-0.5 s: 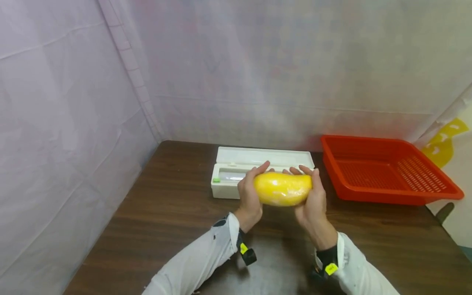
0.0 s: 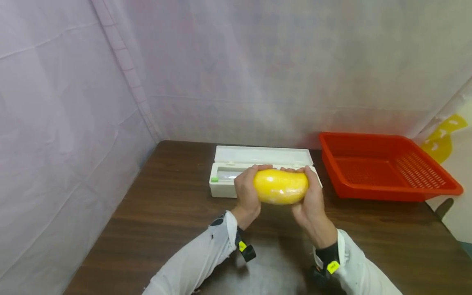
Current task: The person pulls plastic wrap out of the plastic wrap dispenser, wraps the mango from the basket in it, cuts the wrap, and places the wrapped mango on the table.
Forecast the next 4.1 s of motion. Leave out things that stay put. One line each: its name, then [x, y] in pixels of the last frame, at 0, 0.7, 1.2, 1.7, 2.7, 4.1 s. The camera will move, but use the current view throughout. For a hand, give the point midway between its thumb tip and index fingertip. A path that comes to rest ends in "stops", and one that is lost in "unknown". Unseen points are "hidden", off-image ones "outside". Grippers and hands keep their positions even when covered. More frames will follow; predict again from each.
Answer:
yellow mango in plastic wrap: [281, 186] [284, 187] [285, 186] [291, 182] [286, 191] [269, 226]
left hand: [263, 167] [265, 167] [268, 163] [266, 165] [277, 191] [258, 223]
right hand: [299, 167] [302, 165] [304, 166] [308, 163] [302, 176] [281, 228]

